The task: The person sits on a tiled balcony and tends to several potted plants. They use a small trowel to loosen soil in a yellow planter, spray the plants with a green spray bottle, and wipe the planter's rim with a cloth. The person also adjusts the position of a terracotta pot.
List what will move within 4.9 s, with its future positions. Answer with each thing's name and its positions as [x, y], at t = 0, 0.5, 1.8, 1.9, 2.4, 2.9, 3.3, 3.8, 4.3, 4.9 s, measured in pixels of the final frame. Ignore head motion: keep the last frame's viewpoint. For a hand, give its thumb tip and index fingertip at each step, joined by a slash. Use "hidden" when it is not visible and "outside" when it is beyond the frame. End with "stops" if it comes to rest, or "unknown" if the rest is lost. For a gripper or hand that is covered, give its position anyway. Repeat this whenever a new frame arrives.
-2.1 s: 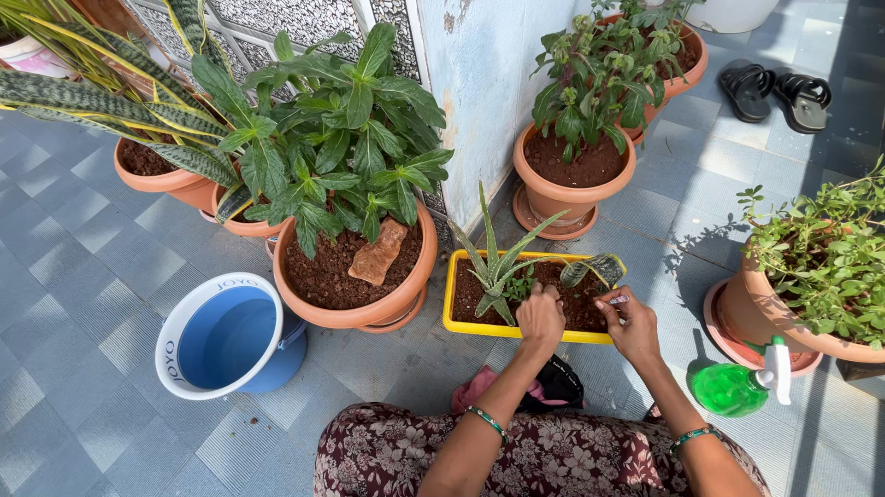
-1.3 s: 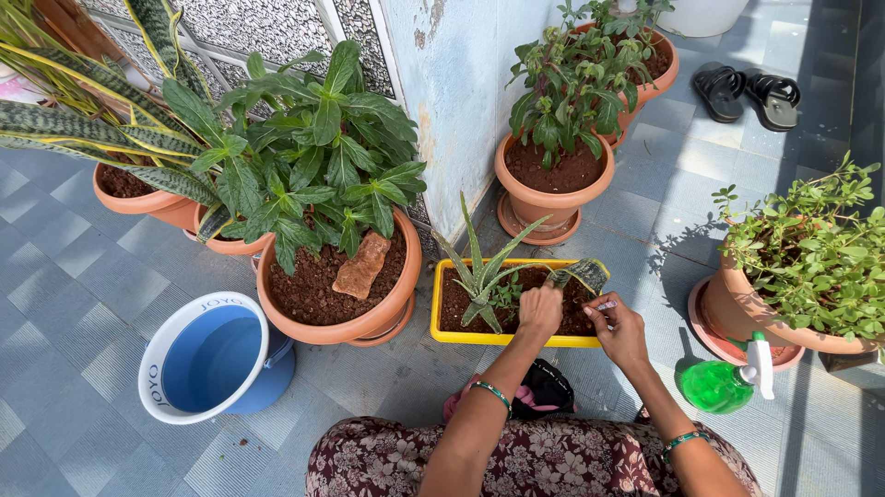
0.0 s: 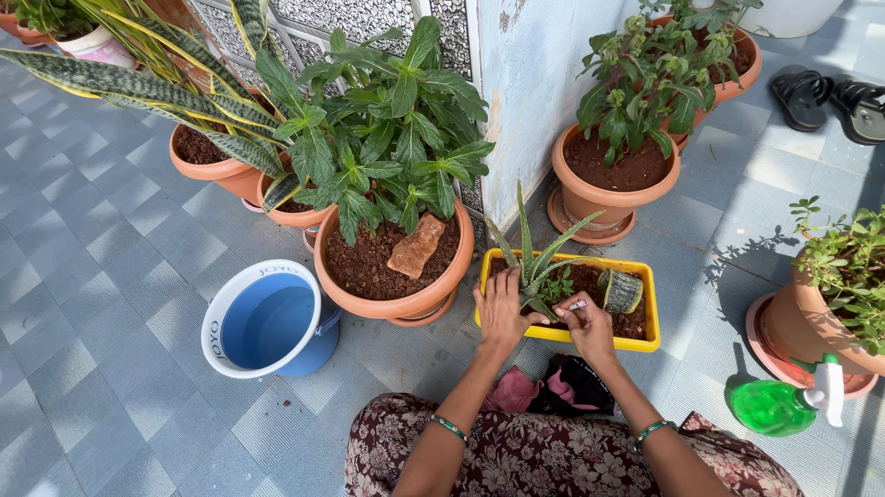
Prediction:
small pink-handled soil tool: [577, 306] [596, 313] [516, 273] [498, 266] [492, 261] [497, 274] [504, 281] [501, 281] [495, 267] [489, 266]
left hand: [547, 321]/[515, 265] [499, 299]/[477, 286] [491, 296]/[485, 311] [490, 296]/[488, 311] [487, 301]/[489, 281] stops
right hand: [560, 311]/[562, 310] [576, 314]/[577, 315] [507, 276]/[510, 271] [494, 270]/[494, 261] [497, 267]/[491, 260] [507, 281]/[497, 276] [506, 289]/[503, 284] [495, 297]/[496, 293] [494, 276]/[490, 269] [498, 270]/[487, 264]

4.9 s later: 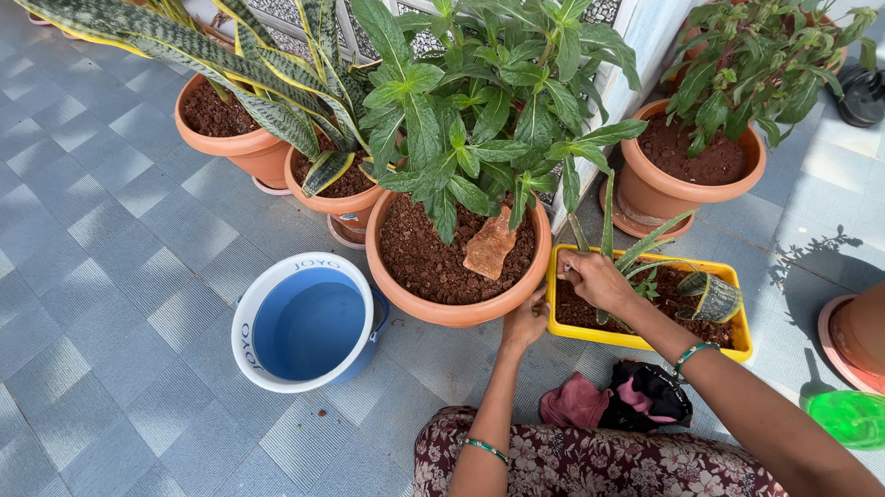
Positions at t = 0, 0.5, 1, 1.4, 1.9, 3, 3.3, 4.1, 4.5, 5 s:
small pink-handled soil tool: [566, 269] [567, 249] [564, 252] [550, 295] [581, 340] [750, 346] [768, 314] [677, 229] [661, 245] [661, 241]
left hand: [545, 306]/[544, 286] [546, 308]/[542, 287] [544, 308]/[542, 287] [542, 306]/[541, 288] [552, 304]/[539, 282] [553, 308]/[533, 289] [560, 282]/[533, 271] [582, 251]/[584, 254] [572, 254]/[578, 259] [569, 253]/[577, 257]
right hand: [575, 275]/[564, 267] [579, 260]/[565, 251] [579, 265]/[567, 248] [562, 302]/[554, 289] [587, 351]/[578, 332] [725, 344]/[730, 341] [748, 312]/[758, 312] [657, 245]/[658, 240] [649, 260]/[652, 255] [647, 256]/[648, 251]

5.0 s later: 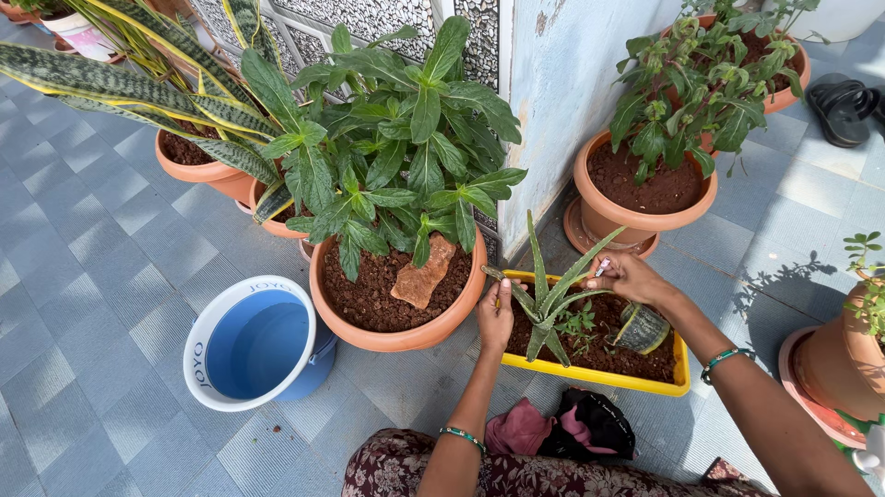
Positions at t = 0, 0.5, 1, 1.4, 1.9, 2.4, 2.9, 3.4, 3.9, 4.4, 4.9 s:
small pink-handled soil tool: [602, 268] [623, 269] [651, 278] [689, 306] [699, 325] [694, 351] [655, 340] [645, 337] [652, 339] [671, 348] [651, 348]
left hand: [506, 280]/[518, 283] [508, 279]/[520, 282] [508, 281]/[518, 284] [509, 280]/[516, 283] [504, 297]/[500, 284] [506, 314]/[505, 294] [498, 315]/[496, 299] [503, 314]/[501, 301] stops
right hand: [588, 282]/[590, 277] [610, 286]/[609, 278] [637, 290]/[642, 285] [671, 308]/[678, 302] [682, 330]/[691, 327] [672, 353]/[682, 352] [641, 339]/[652, 337] [627, 333]/[635, 334] [631, 337]/[639, 338] [652, 345]/[662, 347] [628, 349]/[637, 351]

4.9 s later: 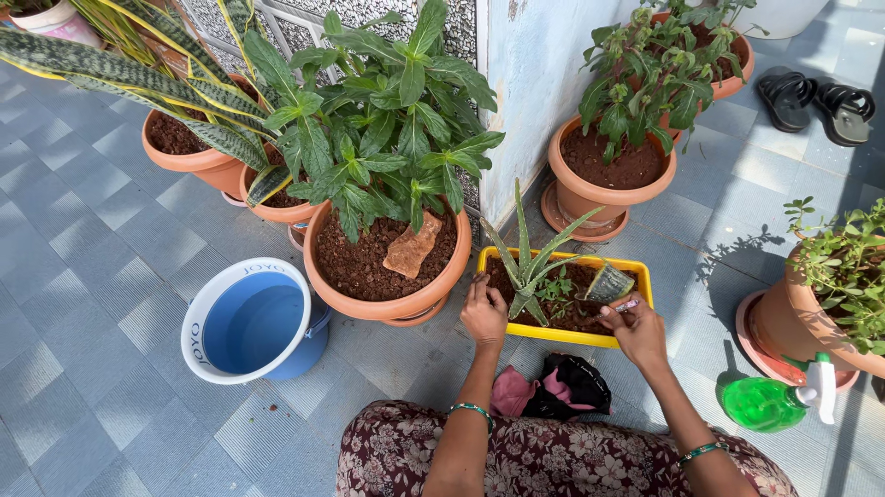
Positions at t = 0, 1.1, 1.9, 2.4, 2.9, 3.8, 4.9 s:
small pink-handled soil tool: [624, 306] [647, 296] [654, 293] [653, 295] [658, 292] [663, 299] [639, 270]
right hand: [604, 309]/[611, 310] [638, 299]/[650, 297] [645, 300]/[657, 295] [644, 302]/[657, 297] [646, 302]/[658, 300] [646, 298]/[657, 296] [640, 297]/[673, 278]

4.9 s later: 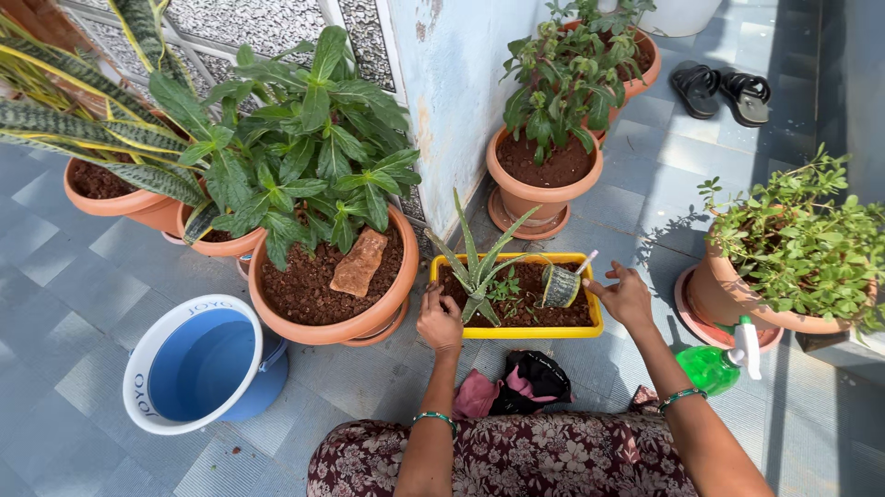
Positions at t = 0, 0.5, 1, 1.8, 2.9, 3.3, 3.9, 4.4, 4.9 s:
green spray bottle: [714, 366] [714, 366] [710, 356] [648, 342] [628, 337] [619, 335] [619, 336] [629, 339] [655, 344]
left hand: [440, 294]/[440, 286] [440, 290]/[440, 282] [443, 294]/[441, 284] [460, 273]/[457, 268] [457, 275]/[449, 267] [457, 247]/[438, 239] [447, 235]/[458, 250] [451, 249]/[460, 265] [500, 247]/[486, 230]
right hand: [585, 283]/[613, 261] [708, 369]/[775, 339] [694, 342]/[697, 317] [607, 334]/[590, 320] [589, 330]/[567, 318] [583, 328]/[565, 311] [583, 329]/[563, 310] [591, 330]/[569, 315] [611, 328]/[595, 309]

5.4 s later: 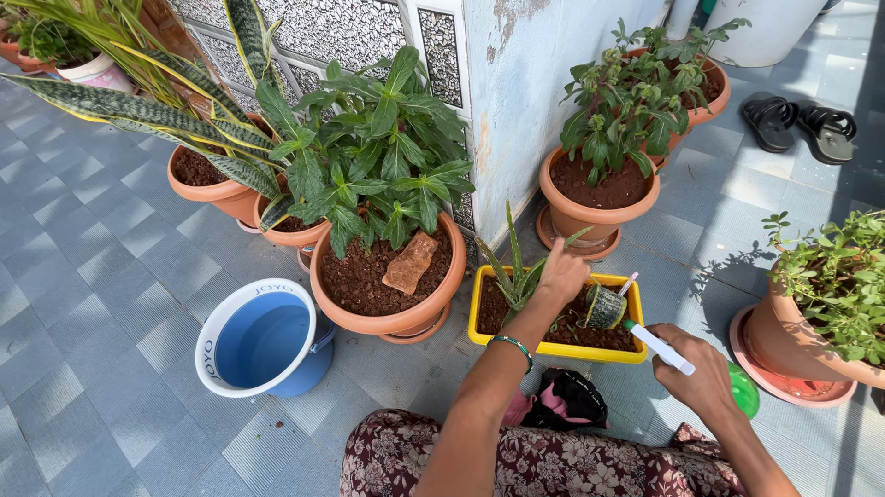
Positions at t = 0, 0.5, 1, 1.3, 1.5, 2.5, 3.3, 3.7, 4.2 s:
green spray bottle: [709, 376] [697, 369] [700, 371] [696, 373] [689, 377] [669, 377] [728, 385] [752, 401] [753, 402]
left hand: [571, 275]/[573, 280] [564, 253]/[559, 252] [564, 261]/[563, 257] [560, 267]/[562, 258] [565, 261]/[567, 248] [508, 331]/[500, 320] [543, 311]/[539, 309] [598, 308]/[589, 285] [595, 297]/[589, 278]
right hand: [665, 360]/[648, 334] [651, 346]/[637, 325] [652, 346]/[639, 322] [650, 354]/[632, 333] [647, 368]/[622, 346] [632, 381]/[602, 358] [671, 367]/[649, 344] [694, 382]/[678, 352] [695, 385]/[674, 356]

